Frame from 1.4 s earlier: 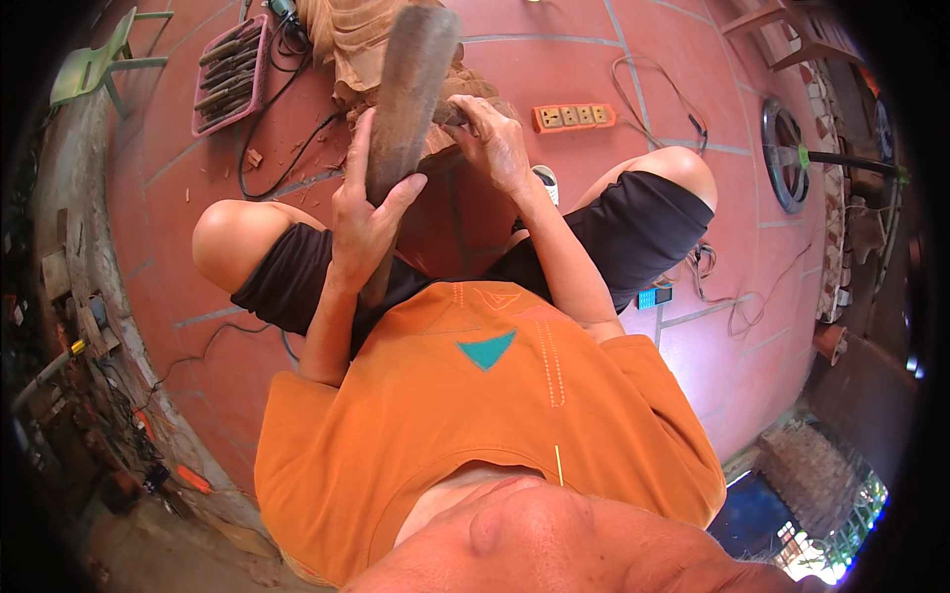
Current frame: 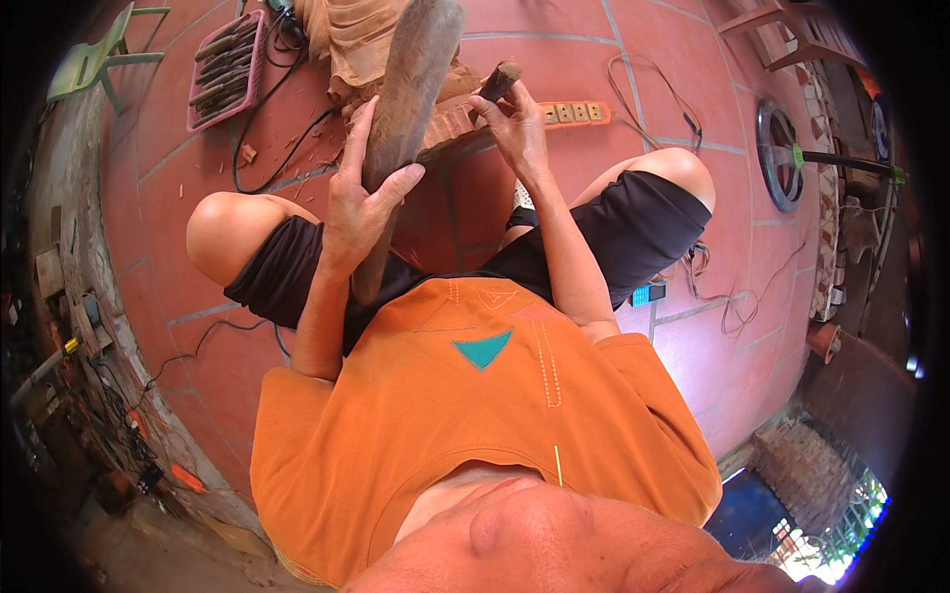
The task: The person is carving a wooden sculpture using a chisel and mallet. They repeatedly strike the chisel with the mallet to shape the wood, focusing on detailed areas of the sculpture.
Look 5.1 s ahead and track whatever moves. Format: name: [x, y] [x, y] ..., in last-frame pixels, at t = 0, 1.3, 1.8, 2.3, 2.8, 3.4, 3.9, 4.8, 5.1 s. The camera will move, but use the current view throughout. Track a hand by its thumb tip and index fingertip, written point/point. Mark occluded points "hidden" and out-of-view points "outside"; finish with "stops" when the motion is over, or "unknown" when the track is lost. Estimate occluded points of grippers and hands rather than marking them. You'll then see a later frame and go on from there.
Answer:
long wooden mallet: [396, 126] [434, 69] [444, 66] [454, 77] [444, 78] [456, 77] [475, 76] [443, 73] [446, 73]
dark-handled chisel: [493, 89] [517, 95] [510, 95] [502, 96] [517, 95] [511, 99] [509, 105] [526, 102] [519, 93]
left hand: [417, 167]/[377, 105] [444, 101]/[440, 32] [446, 100]/[452, 30] [454, 116]/[461, 33] [453, 111]/[453, 32] [457, 115]/[462, 31] [473, 119]/[490, 32] [450, 105]/[451, 29] [454, 108]/[455, 27]
right hand: [472, 99]/[483, 83] [506, 89]/[508, 85] [489, 101]/[499, 88] [475, 104]/[492, 90] [504, 91]/[509, 86] [488, 104]/[500, 92] [483, 107]/[499, 90] [512, 94]/[515, 91] [499, 93]/[508, 85]

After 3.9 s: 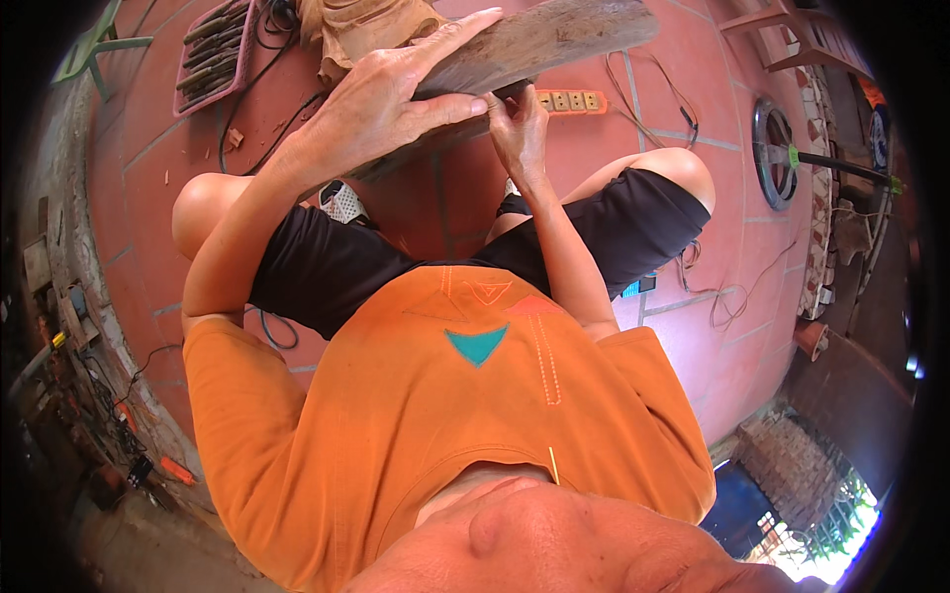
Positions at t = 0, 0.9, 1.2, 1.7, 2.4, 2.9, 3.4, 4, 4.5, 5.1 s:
long wooden mallet: [478, 62] [442, 58] [446, 57] [471, 65] [425, 35] [437, 41] [447, 37] [498, 48] [517, 34] [485, 38]
dark-handled chisel: [508, 92] [524, 89] [518, 80] [501, 86] [551, 80] [530, 75] [529, 76] [529, 80] [522, 75] [539, 75]
left hand: [474, 108]/[496, 17] [448, 91]/[452, 12] [453, 94]/[458, 10] [461, 100]/[476, 22] [425, 75]/[427, 0] [438, 81]/[445, 8] [448, 81]/[456, 3] [489, 92]/[499, 8] [510, 76]/[540, 1] [479, 78]/[492, 6]
right hand: [481, 94]/[497, 77] [510, 81]/[513, 78] [497, 80]/[506, 72] [481, 84]/[494, 70] [540, 71]/[544, 68] [513, 73]/[523, 64] [511, 77]/[522, 68] [506, 79]/[518, 72] [501, 80]/[511, 71] [521, 72]/[529, 65]

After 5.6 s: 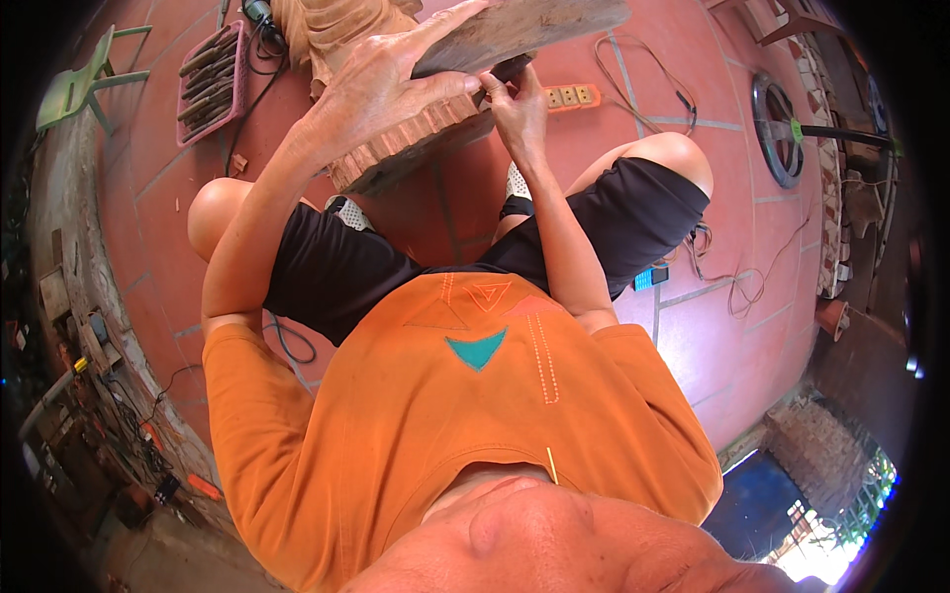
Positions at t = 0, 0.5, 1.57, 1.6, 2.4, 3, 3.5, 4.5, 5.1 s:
long wooden mallet: [475, 43] [483, 42] [468, 39] [463, 53] [427, 40] [443, 51] [442, 44] [366, 118] [377, 117]
dark-handled chisel: [505, 73] [502, 72] [496, 71] [495, 76] [515, 72] [497, 64] [504, 66] [460, 48] [454, 65]
left hand: [463, 86]/[477, 10] [470, 85]/[483, 10] [461, 84]/[452, 14] [459, 88]/[454, 19] [431, 71]/[421, 10] [442, 78]/[437, 13] [442, 73]/[437, 13] [390, 131]/[379, 124] [402, 141]/[387, 127]
right hand: [485, 76]/[494, 66] [482, 76]/[492, 67] [480, 78]/[489, 68] [480, 77]/[490, 68] [499, 68]/[507, 62] [475, 65]/[488, 60] [488, 65]/[497, 61] [445, 64]/[459, 43] [441, 87]/[445, 56]

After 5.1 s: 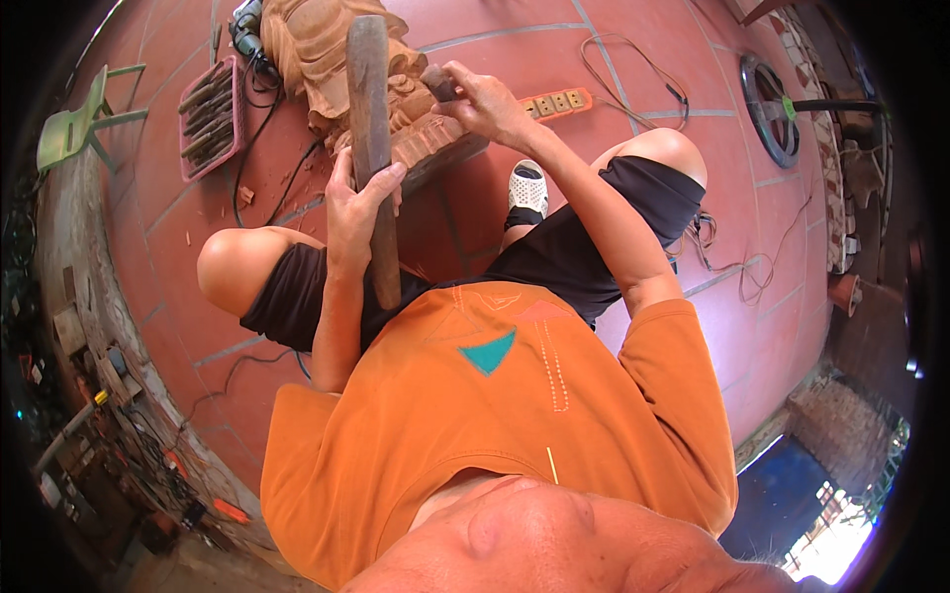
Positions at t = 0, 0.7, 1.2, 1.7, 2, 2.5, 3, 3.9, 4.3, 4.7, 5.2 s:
long wooden mallet: [373, 145] [322, 121] [372, 120] [368, 98] [354, 112] [358, 113] [355, 114] [356, 114] [364, 110] [354, 116] [338, 128]
dark-handled chisel: [441, 86] [412, 95] [422, 106] [434, 124] [434, 124] [434, 124] [434, 124] [434, 124] [418, 125] [398, 131] [417, 102]
left hand: [399, 166]/[383, 154] [369, 152]/[350, 145] [411, 136]/[383, 126] [405, 120]/[377, 105] [397, 125]/[370, 106] [396, 125]/[370, 108] [393, 126]/[369, 109] [396, 128]/[373, 109] [389, 128]/[366, 113] [390, 128]/[370, 114] [362, 126]/[351, 110]
right hand: [432, 109]/[432, 78] [419, 117]/[410, 91] [431, 121]/[422, 98] [540, 79]/[542, 33] [728, 197]/[732, 194] [639, 273]/[655, 285] [639, 271]/[653, 281] [709, 155]/[721, 153] [418, 123]/[412, 86] [396, 146]/[400, 124] [405, 121]/[417, 95]

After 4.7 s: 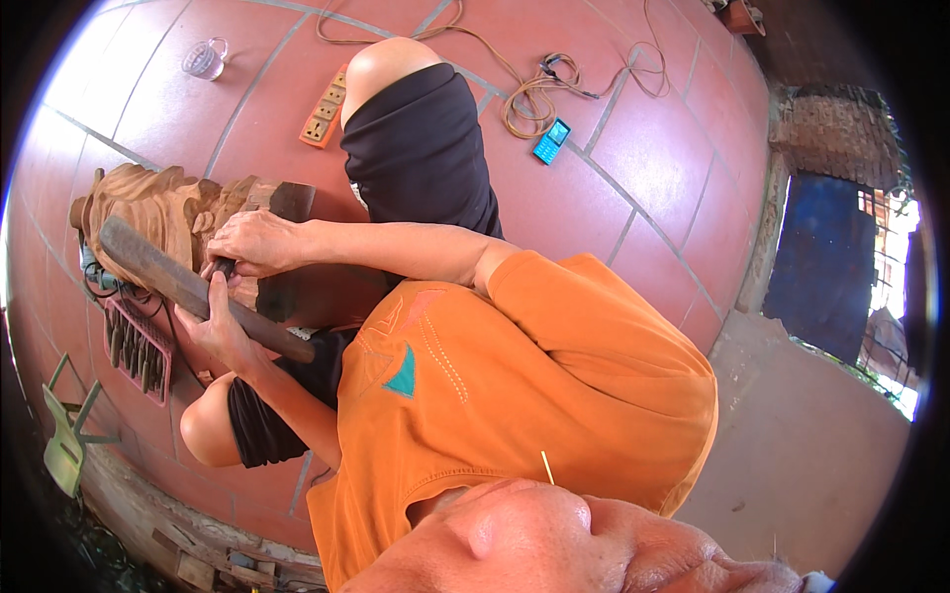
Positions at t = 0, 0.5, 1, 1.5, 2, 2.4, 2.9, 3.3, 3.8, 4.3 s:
long wooden mallet: [188, 289] [187, 309] [160, 345] [157, 324] [135, 291] [134, 302] [177, 302] [174, 292] [171, 265] [189, 217]
dark-handled chisel: [223, 267] [213, 237] [202, 241] [197, 235] [197, 222] [219, 191] [248, 158] [249, 160] [243, 168] [237, 169]
left hand: [215, 273]/[198, 274] [195, 296]/[185, 285] [155, 332]/[145, 316] [138, 296]/[151, 281] [123, 261]/[135, 244] [137, 275]/[134, 269] [184, 281]/[178, 276] [197, 292]/[168, 276] [201, 266]/[144, 236] [210, 234]/[159, 184]
right hand: [235, 274]/[221, 259] [221, 254]/[210, 230] [212, 258]/[205, 232] [206, 247]/[198, 234] [197, 242]/[197, 221] [214, 213]/[215, 191] [234, 165]/[233, 150] [238, 161]/[235, 148] [235, 181]/[233, 163] [231, 187]/[233, 170]

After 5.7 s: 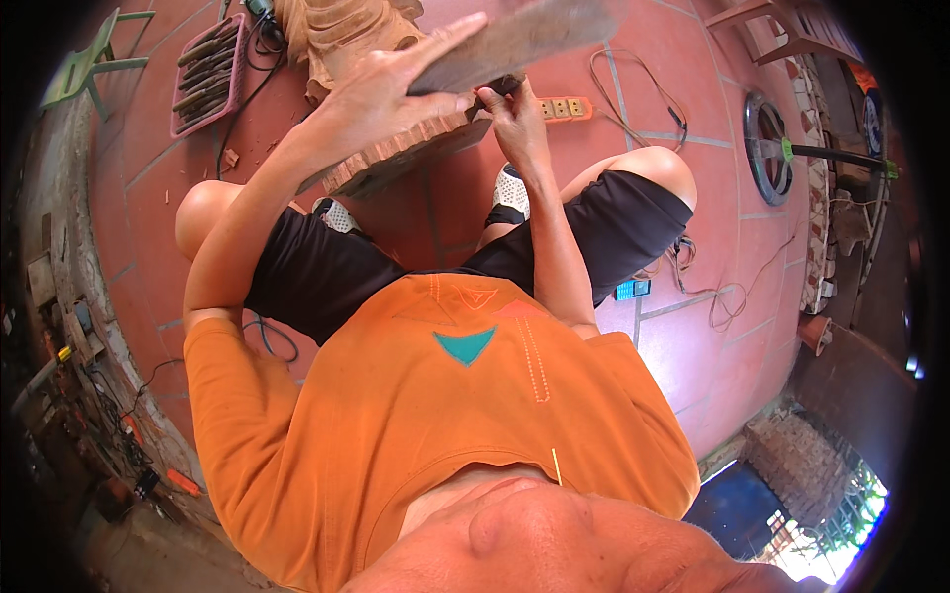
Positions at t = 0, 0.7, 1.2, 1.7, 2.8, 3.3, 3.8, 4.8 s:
long wooden mallet: [468, 64] [449, 64] [465, 62] [477, 65] [419, 54] [452, 73] [460, 71] [433, 52]
left hand: [455, 105]/[473, 27] [447, 99]/[466, 29] [460, 106]/[476, 24] [470, 113]/[493, 28] [437, 79]/[425, 46] [446, 107]/[436, 55] [451, 112]/[442, 53] [436, 92]/[417, 30]
right hand: [481, 89]/[491, 78] [502, 82]/[506, 76] [494, 90]/[504, 80] [485, 93]/[499, 83] [498, 88]/[506, 79] [483, 88]/[496, 79] [483, 87]/[495, 76] [496, 73]/[502, 66]

